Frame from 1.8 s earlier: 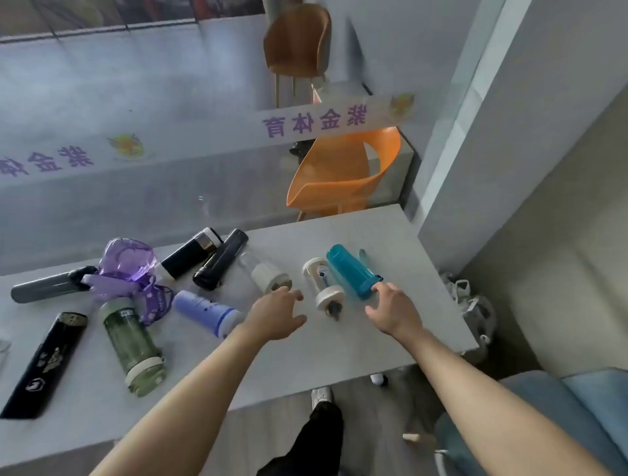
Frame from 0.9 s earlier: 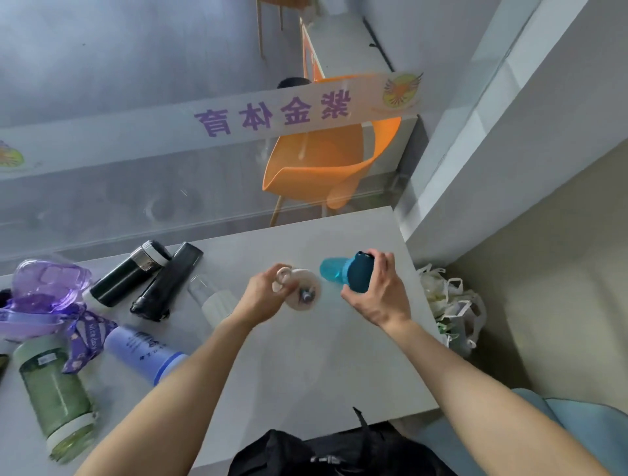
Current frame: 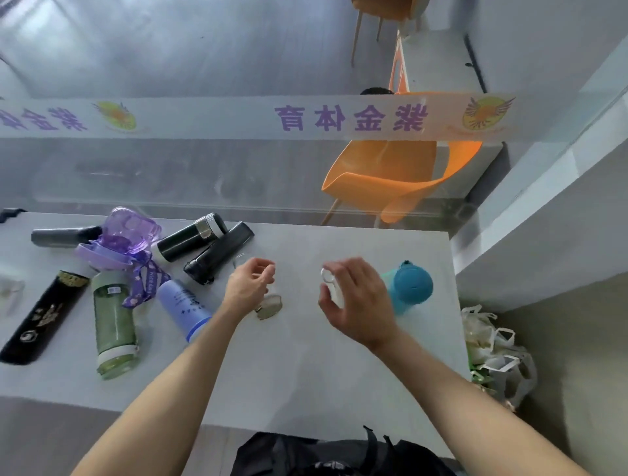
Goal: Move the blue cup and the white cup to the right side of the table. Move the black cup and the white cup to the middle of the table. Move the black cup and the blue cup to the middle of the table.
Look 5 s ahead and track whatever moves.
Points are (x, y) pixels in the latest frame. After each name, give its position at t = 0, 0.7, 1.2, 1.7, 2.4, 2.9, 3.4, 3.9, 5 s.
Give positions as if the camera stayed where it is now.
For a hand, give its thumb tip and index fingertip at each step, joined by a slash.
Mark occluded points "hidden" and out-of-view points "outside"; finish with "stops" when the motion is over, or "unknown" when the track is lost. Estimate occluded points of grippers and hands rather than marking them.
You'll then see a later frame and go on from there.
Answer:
white bottle with loop lid: (334, 285) (346, 282) stops
clear bottle with white sleeve and grey lid: (263, 297) (259, 291) (289, 315) (284, 317) (280, 314) (285, 319) stops
black bottle with wrist strap: (219, 253) (223, 251) (244, 262) (270, 265) (280, 266) stops
black thermos with silver band: (188, 238) (188, 238) (188, 238) (188, 238) (188, 238) (200, 263) (218, 258) (212, 269) (173, 285)
periwinkle blue bottle: (185, 309) (185, 309) (185, 309) (185, 309) (185, 309) (185, 309) (200, 316) (240, 319) (228, 315)
left hand: (271, 267)/(274, 268) (210, 282)/(192, 253) (227, 286)/(223, 248) (256, 277)/(270, 238) (248, 273)/(265, 241) (172, 275)/(176, 250) (205, 281)/(202, 259) (209, 292)/(209, 263) (189, 313)/(184, 279)
right hand: (325, 283)/(331, 267) (247, 317)/(276, 294) (265, 324)/(298, 298) (258, 328)/(299, 296) (256, 313)/(283, 291) (176, 324)/(206, 301) (186, 346)/(222, 317) (202, 327)/(241, 299) (164, 327)/(190, 312)

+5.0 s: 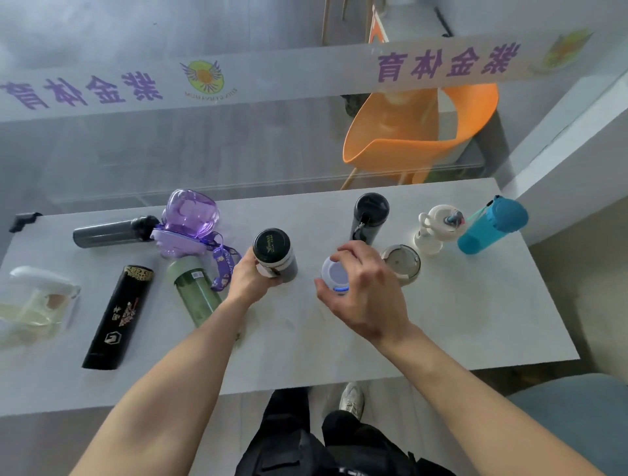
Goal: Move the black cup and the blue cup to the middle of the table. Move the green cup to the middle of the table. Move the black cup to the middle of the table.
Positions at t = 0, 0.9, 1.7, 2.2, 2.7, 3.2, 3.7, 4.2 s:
green translucent bottle: (197, 292) (190, 300) (203, 312) (202, 285) (207, 290) stops
tall black flask with gold print: (119, 317) (119, 317) (119, 317) (119, 317) (119, 317) (119, 317) (122, 310) (62, 300)
wide clear jug with white lid: (37, 304) (37, 304) (37, 304) (37, 304) (37, 304) (37, 304) (46, 299) (56, 298)
left hand: (286, 282)/(269, 252) (169, 266)/(165, 233) (202, 326)/(215, 280) (222, 312)/(211, 278) (222, 321)/(214, 282) (78, 346)/(78, 338) outside/(1, 324) (17, 337)/outside
right hand: (321, 278)/(337, 262) (202, 342)/(227, 310) (201, 335)/(237, 298) (235, 339)/(263, 292) (235, 362)/(253, 336) (150, 369)/(150, 343) (118, 346)/(102, 331) (42, 314)/(76, 287)

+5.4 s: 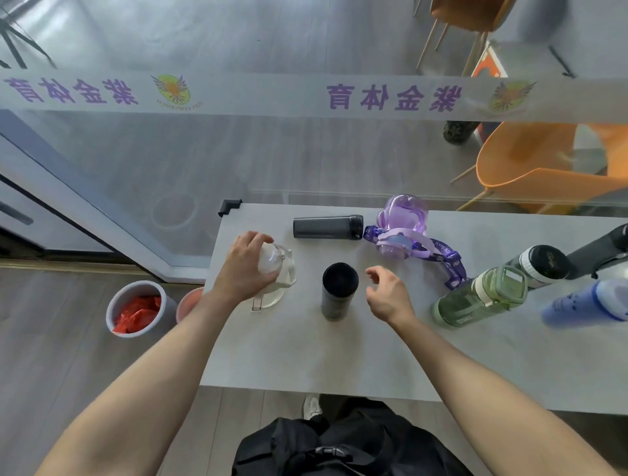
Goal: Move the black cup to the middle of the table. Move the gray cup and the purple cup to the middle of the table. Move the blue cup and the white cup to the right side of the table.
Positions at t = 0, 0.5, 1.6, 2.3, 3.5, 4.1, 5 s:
gray bottle with black cap: (328, 228) (328, 228) (335, 203) (324, 211) (315, 212) stops
purple bottle with lanyard: (401, 226) (401, 226) (400, 228) (392, 232) (379, 255) stops
left hand: (280, 270)/(271, 246) (303, 238)/(288, 224) (349, 214)/(342, 183) (339, 212)/(327, 186) (443, 224)/(446, 207) outside outside
right hand: (372, 290)/(368, 273) (364, 249)/(364, 239) (371, 251)/(409, 256) (379, 248)/(420, 242) (494, 236)/(510, 217) outside outside

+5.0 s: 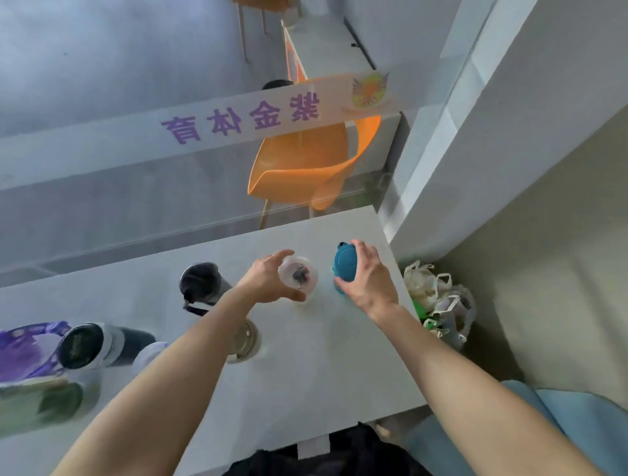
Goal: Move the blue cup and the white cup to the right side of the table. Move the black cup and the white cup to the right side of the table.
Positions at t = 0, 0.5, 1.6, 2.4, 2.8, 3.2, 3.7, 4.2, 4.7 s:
teal blue bottle: (344, 265) (358, 216) (358, 213) (368, 215) stops
white bottle with loop lid: (298, 276) (308, 230) (314, 231) (325, 226) (325, 226) (325, 226) (325, 226) (315, 228) (314, 231)
clear bottle with white sleeve and grey lid: (243, 341) (243, 341) (243, 341) (231, 334) (261, 279) (260, 242) (258, 237) (267, 239) (272, 240)
black bottle with wrist strap: (204, 287) (204, 287) (204, 287) (192, 292) (188, 268) (195, 237) (185, 236) (169, 228) (169, 228)
left hand: (306, 297)/(294, 254) (321, 240)/(301, 211) (312, 239)/(291, 210) (215, 300)/(212, 260) (221, 278)/(213, 240) (232, 254)/(222, 217) (231, 255)/(226, 214) (266, 258)/(265, 210) (267, 251)/(269, 218)
right hand: (334, 281)/(353, 244) (351, 227)/(365, 196) (341, 214)/(377, 171) (211, 359)/(235, 306) (251, 299)/(262, 266) (251, 257)/(256, 219) (248, 256)/(259, 209) (308, 244)/(312, 191) (300, 237)/(324, 207)

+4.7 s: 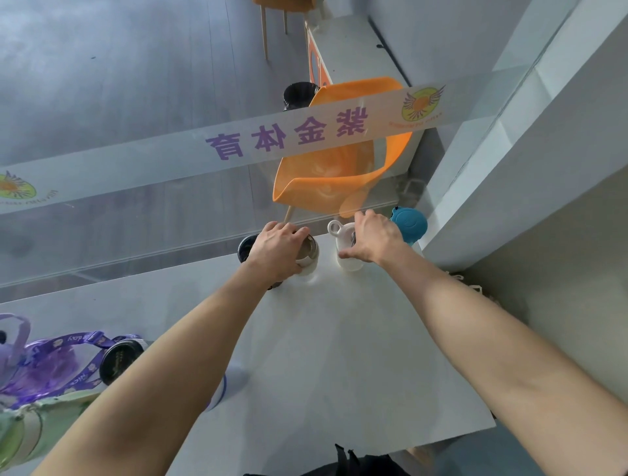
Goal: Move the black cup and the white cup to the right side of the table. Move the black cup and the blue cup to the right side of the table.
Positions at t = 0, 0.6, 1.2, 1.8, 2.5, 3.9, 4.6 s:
white bottle with loop lid: (346, 244) (349, 243) (359, 244) stops
black bottle with wrist strap: (251, 253) (251, 253) (258, 268) (255, 265) (271, 256) stops
black thermos with silver band: (123, 360) (123, 360) (123, 360) (123, 360) (153, 360) (164, 285) (160, 288)
periwinkle blue bottle: (217, 392) (217, 392) (217, 392) (217, 392) (203, 378) (202, 274) (201, 273)
left hand: (303, 267)/(305, 233) (303, 271)/(300, 218) (268, 271)/(257, 235) (260, 277)/(250, 227) (147, 396)/(153, 327) (170, 298)/(164, 260) (164, 299)/(166, 258)
right hand: (337, 254)/(361, 222) (341, 263)/(355, 224) (293, 271)/(294, 229) (301, 265)/(305, 230) (189, 416)/(194, 345) (202, 291)/(203, 252) (204, 288)/(201, 247)

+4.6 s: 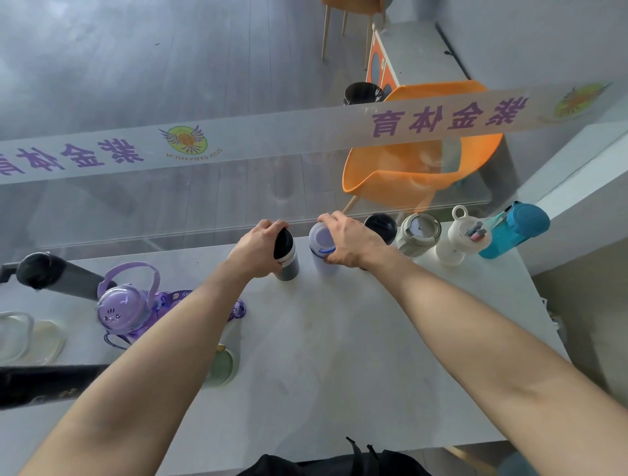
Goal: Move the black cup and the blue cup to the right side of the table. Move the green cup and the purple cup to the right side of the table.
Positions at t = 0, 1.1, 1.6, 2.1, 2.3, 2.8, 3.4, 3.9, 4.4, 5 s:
green translucent bottle: (220, 365) (220, 365) (176, 371) (195, 330) (198, 304) (213, 260) (220, 258) (214, 259) (213, 253) (213, 253)
purple bottle with lanyard: (132, 311) (152, 315) (166, 306) (165, 293) (164, 296) (159, 308) (161, 305) (158, 306) (154, 312) (150, 281)
left hand: (282, 266)/(285, 228) (139, 308)/(139, 275) (141, 331)/(139, 278) (133, 311)/(145, 260) (130, 321)/(145, 267) (128, 334)/(139, 281) (129, 330)/(139, 276) (123, 332)/(135, 277) (118, 338)/(131, 284) (79, 313)/(91, 258)
right hand: (326, 259)/(322, 220) (122, 372)/(169, 319) (170, 375)/(186, 325) (189, 337)/(204, 294) (191, 313)/(210, 270) (209, 263)/(220, 230) (215, 255)/(228, 225) (208, 258)/(221, 224) (165, 328)/(180, 296) (182, 271)/(166, 283)

